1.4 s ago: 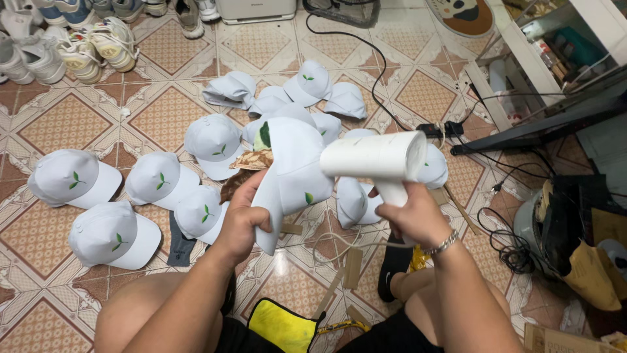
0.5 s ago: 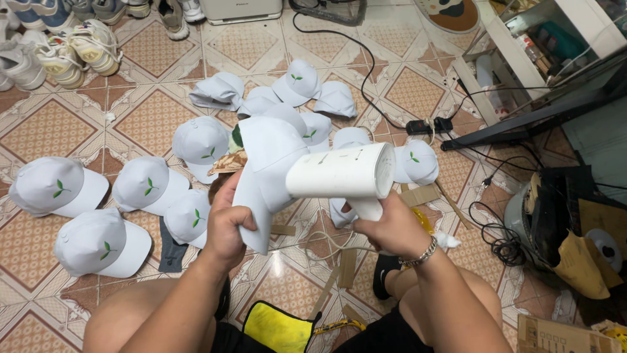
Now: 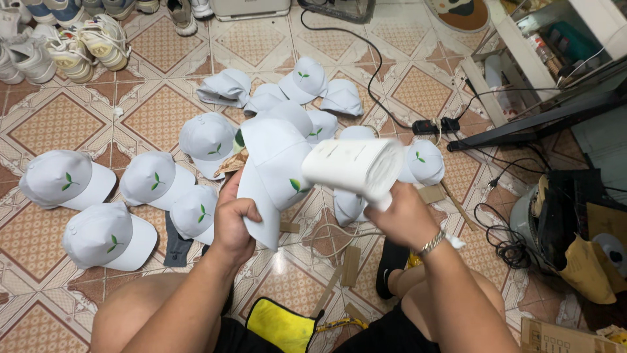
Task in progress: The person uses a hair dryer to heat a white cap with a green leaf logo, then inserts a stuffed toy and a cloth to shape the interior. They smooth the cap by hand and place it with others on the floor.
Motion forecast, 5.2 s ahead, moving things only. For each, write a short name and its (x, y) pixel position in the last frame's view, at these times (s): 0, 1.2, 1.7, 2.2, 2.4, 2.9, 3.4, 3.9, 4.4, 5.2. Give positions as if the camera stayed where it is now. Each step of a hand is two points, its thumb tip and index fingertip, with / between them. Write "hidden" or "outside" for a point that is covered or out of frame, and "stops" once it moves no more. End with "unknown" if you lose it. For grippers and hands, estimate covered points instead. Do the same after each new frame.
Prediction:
white cap with green leaf logo: (274, 171) (276, 169) (278, 166) (274, 161) (279, 165) (277, 164) (282, 165) (277, 168) (301, 187) (299, 172)
white handheld steamer (hair dryer): (357, 172) (355, 164) (354, 158) (335, 177) (352, 157) (358, 167) (370, 154) (355, 166) (427, 130) (398, 144)
left hand: (256, 214)/(265, 163) (263, 217)/(269, 164) (266, 218)/(268, 164) (271, 217)/(277, 170) (270, 216)/(273, 168) (258, 217)/(266, 162) (262, 220)/(274, 169) (259, 219)/(269, 164) (238, 218)/(272, 170) (271, 198)/(278, 182)
right hand: (369, 213)/(364, 196) (358, 213)/(355, 197) (351, 206)/(352, 195) (338, 215)/(339, 196) (353, 210)/(353, 198) (358, 216)/(355, 204) (364, 208)/(363, 195) (357, 214)/(354, 199) (394, 166)/(391, 163) (368, 163)/(369, 165)

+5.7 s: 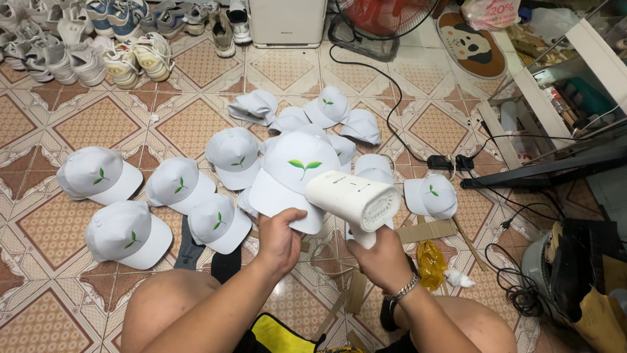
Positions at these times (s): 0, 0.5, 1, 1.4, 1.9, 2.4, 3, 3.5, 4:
white handheld steamer (hair dryer): (355, 202) (371, 189) (376, 184) (374, 188) (356, 203) (365, 200) (380, 186) (359, 198) (352, 202)
left hand: (301, 212)/(291, 190) (307, 217)/(302, 196) (308, 219)/(302, 196) (302, 214)/(298, 192) (295, 211)/(297, 191) (286, 213)/(288, 188) (286, 213)/(290, 191) (292, 215)/(286, 190) (304, 219)/(302, 203)
right hand: (352, 240)/(360, 231) (362, 231)/(370, 219) (364, 227)/(372, 216) (361, 230)/(370, 220) (347, 242)/(356, 230) (353, 242)/(364, 230) (357, 230)/(364, 224) (349, 241)/(355, 239) (350, 239)/(356, 226)

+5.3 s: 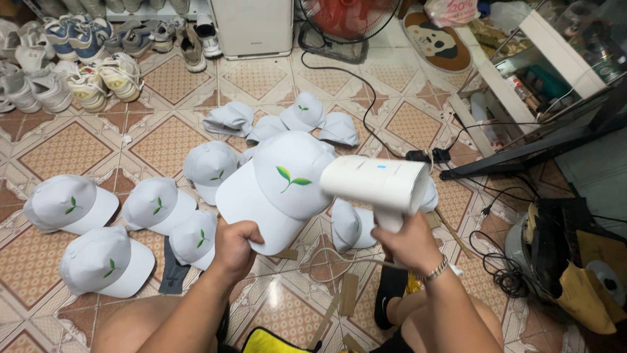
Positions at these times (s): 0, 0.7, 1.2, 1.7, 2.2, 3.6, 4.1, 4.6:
white cap with green leaf logo: (279, 189) (282, 193) (284, 194) (286, 193) (286, 196) (276, 190) (276, 191) (282, 177)
white handheld steamer (hair dryer): (377, 186) (386, 186) (388, 182) (391, 179) (384, 180) (361, 204) (370, 190) (387, 179)
right hand: (375, 230)/(382, 211) (391, 233)/(393, 213) (393, 230)/(395, 212) (391, 225)/(394, 211) (385, 224)/(389, 216) (371, 239)/(367, 212) (376, 227)/(381, 205) (389, 221)/(397, 211)

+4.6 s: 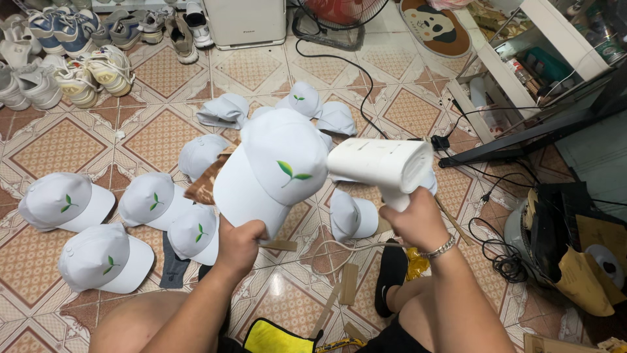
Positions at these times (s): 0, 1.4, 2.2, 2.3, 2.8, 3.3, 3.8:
white cap with green leaf logo: (274, 169) (296, 169) (299, 174) (293, 176) (295, 173) (293, 181) (296, 184)
white handheld steamer (hair dryer): (382, 168) (377, 170) (372, 169) (361, 187) (368, 185) (366, 177) (368, 173)
left hand: (261, 228)/(261, 213) (276, 227)/(283, 203) (282, 231)/(289, 207) stops
right hand: (385, 209)/(393, 200) (380, 211)/(383, 192) (381, 213)/(385, 202) (373, 222)/(371, 191) (379, 224)/(375, 202) (373, 218)/(377, 198) (374, 214)/(381, 198)

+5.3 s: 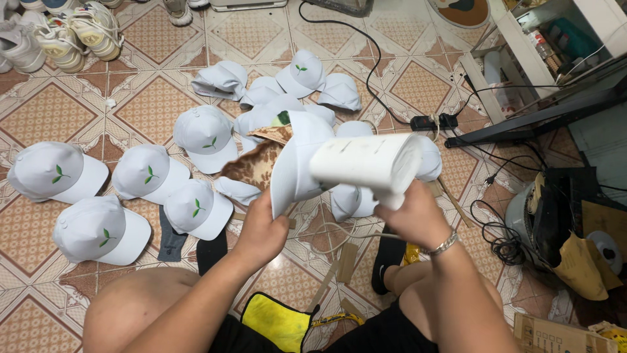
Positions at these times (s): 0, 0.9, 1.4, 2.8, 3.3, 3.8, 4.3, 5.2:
white cap with green leaf logo: (301, 159) (315, 173) (290, 160) (277, 150) (278, 149) (264, 141) (264, 142) (258, 142)
white handheld steamer (hair dryer): (368, 166) (382, 151) (374, 157) (358, 138) (354, 131) (339, 143) (343, 138) (332, 155)
left hand: (282, 218)/(293, 193) (287, 221)/(303, 189) (276, 210)/(279, 187) (289, 201)/(284, 171) (277, 175)/(285, 156) (287, 179)/(284, 151) (299, 182)/(290, 161) (298, 183)/(291, 161)
right hand: (375, 207)/(375, 187) (388, 196)/(392, 174) (377, 201)/(382, 185) (350, 182)/(356, 176) (339, 177)/(342, 175) (337, 185)/(347, 164) (337, 185)/(343, 173) (337, 197)/(341, 190)

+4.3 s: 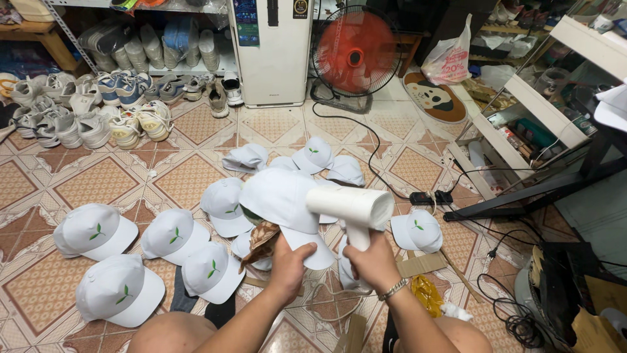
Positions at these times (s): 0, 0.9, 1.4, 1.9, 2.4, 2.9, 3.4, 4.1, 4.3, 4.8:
white cap with green leaf logo: (284, 210) (279, 209) (283, 211) (301, 226) (298, 217) (292, 212) (293, 219) (310, 230) (305, 226) (297, 219)
white handheld steamer (hair dryer): (351, 209) (341, 224) (352, 212) (388, 198) (388, 199) (385, 201) (375, 211) (454, 160) (449, 163) (400, 189)
left hand: (311, 246)/(305, 227) (311, 247)/(306, 228) (306, 247)/(300, 232) (292, 241)/(296, 229) (292, 241)/(288, 220) (275, 229)/(279, 216) (297, 237)/(290, 230) (291, 240)/(295, 226) (289, 229)/(297, 228) (294, 247)/(289, 220)
right hand: (345, 250)/(350, 239) (345, 261)/(349, 255) (340, 250)/(352, 243) (363, 227)/(376, 218) (363, 226)/(376, 219) (362, 227)/(372, 226) (356, 240)/(367, 241) (412, 186)/(431, 179) (408, 187)/(425, 182) (369, 215)/(382, 213)

